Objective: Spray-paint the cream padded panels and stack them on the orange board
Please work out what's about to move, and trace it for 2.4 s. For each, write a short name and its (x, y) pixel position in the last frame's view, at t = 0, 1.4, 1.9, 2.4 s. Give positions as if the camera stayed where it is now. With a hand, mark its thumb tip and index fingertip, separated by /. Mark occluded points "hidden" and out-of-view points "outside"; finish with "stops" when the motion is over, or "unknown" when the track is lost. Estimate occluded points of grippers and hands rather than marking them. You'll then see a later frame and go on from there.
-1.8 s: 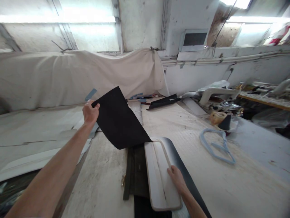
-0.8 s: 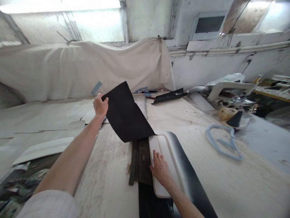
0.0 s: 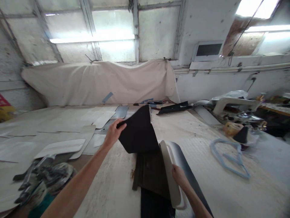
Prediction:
black masking sheet: (139, 133) hidden (139, 196) (142, 200)
cream padded panel with olive fabric: (170, 173) (163, 169) (165, 173) (168, 174)
right hand: (174, 169)/(170, 167) (158, 174)/(154, 171) (165, 182)/(158, 175) (163, 183)/(160, 174)

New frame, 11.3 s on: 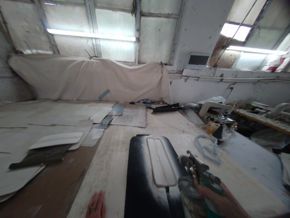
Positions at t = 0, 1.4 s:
metal spray gun with teal grip: (196, 177) (202, 188)
right hand: (198, 183)/(197, 185) (204, 196)/(201, 191)

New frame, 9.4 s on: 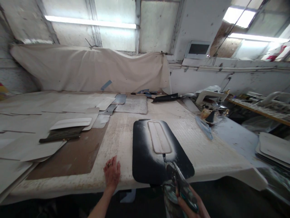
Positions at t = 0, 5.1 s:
metal spray gun with teal grip: (177, 187) (182, 134)
right hand: (177, 197)/(174, 187) (183, 137)/(183, 139)

